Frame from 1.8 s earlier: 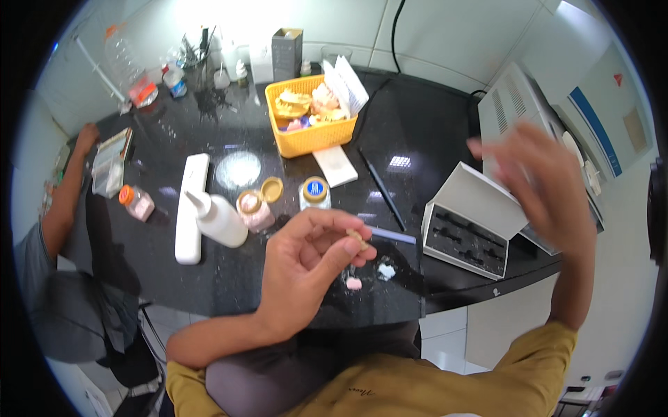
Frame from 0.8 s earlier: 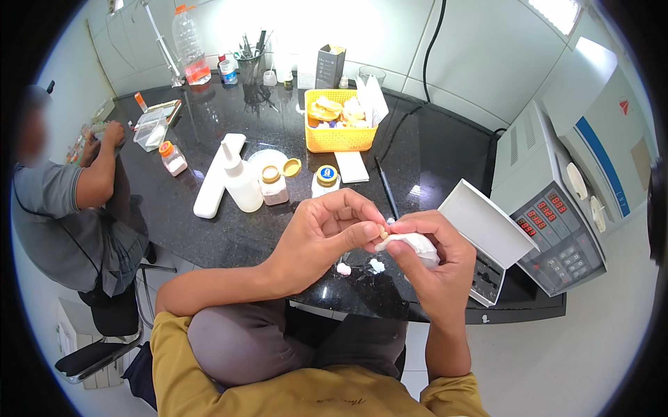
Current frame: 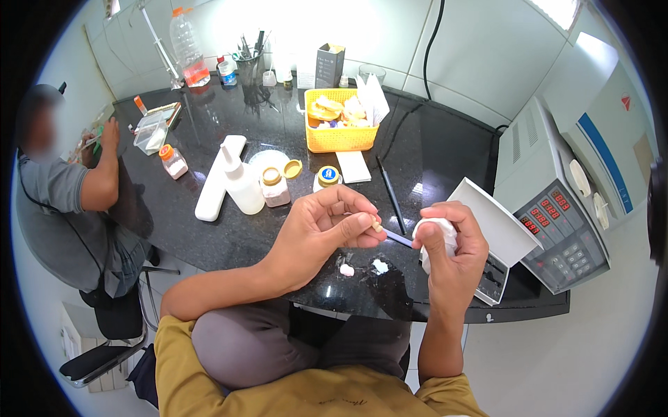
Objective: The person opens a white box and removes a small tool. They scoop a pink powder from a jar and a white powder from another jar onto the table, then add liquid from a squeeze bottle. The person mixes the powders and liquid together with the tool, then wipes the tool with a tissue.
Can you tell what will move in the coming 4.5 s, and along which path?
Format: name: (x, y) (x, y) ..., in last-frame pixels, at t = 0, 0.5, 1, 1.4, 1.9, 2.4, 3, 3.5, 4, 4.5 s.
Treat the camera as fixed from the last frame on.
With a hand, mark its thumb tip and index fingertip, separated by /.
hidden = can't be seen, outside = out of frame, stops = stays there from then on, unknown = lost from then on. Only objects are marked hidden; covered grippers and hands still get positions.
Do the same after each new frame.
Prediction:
small tooth-colored dental bridge: (377, 226) (375, 229) (373, 232) (371, 234) (369, 229) (367, 224) (364, 215) (368, 226) (370, 223) (372, 221)
crumpled white tissue: (437, 239) (397, 231) (397, 240) (414, 239) (385, 248) (414, 225) (380, 238) (412, 214) (377, 242) (403, 223)
right hand: (415, 223)/(421, 214) (374, 222)/(382, 218) (369, 234)/(378, 222) (390, 229)/(398, 219) (378, 241)/(378, 227) (405, 211)/(408, 194) (374, 237)/(375, 216) (402, 213)/(404, 196) (381, 237)/(373, 221) (398, 218)/(395, 201)

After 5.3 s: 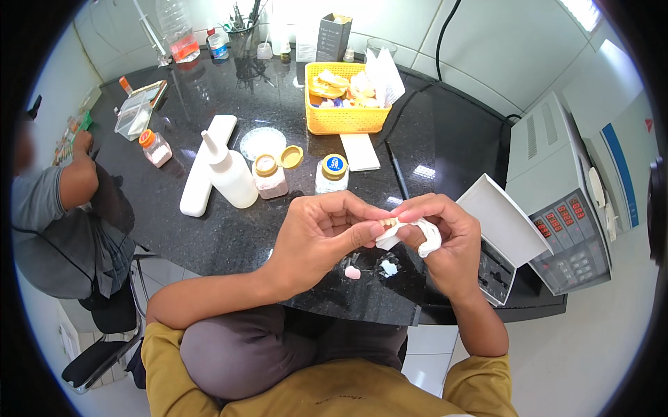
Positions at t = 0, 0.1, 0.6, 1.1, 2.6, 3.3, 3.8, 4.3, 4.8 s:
small tooth-colored dental bridge: (389, 222) (393, 221) (390, 223) (387, 225) (380, 212) (382, 215) (383, 216) (384, 220) (384, 223)
crumpled white tissue: (413, 232) (417, 230) (414, 243) (422, 222) (428, 219) (402, 239) (444, 170) (445, 182) (445, 182)
left hand: (378, 229)/(383, 219) (377, 229)/(381, 219) (377, 234)/(383, 226) (375, 235)/(379, 225) (368, 214)/(368, 208) (368, 221)/(367, 215) (369, 222)/(368, 214) (369, 224)/(368, 217) (376, 242)/(372, 241)
right hand: (398, 229)/(400, 216) (399, 228)/(402, 214) (391, 231)/(394, 224) (409, 206)/(411, 202) (400, 218)/(412, 197) (381, 230)/(387, 214) (440, 177)/(460, 127) (390, 224)/(397, 216) (387, 245)/(389, 235)

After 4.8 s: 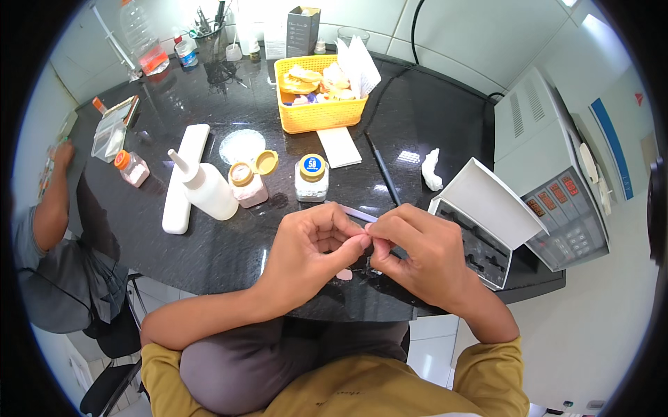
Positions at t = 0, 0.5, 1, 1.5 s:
left hand: (364, 241)/(359, 240) (358, 224)/(354, 232) (371, 253)/(367, 244) (280, 40)/(275, 54)
right hand: (376, 242)/(376, 233) (389, 216)/(389, 210) (384, 246)/(380, 237) (423, 235)/(417, 225)

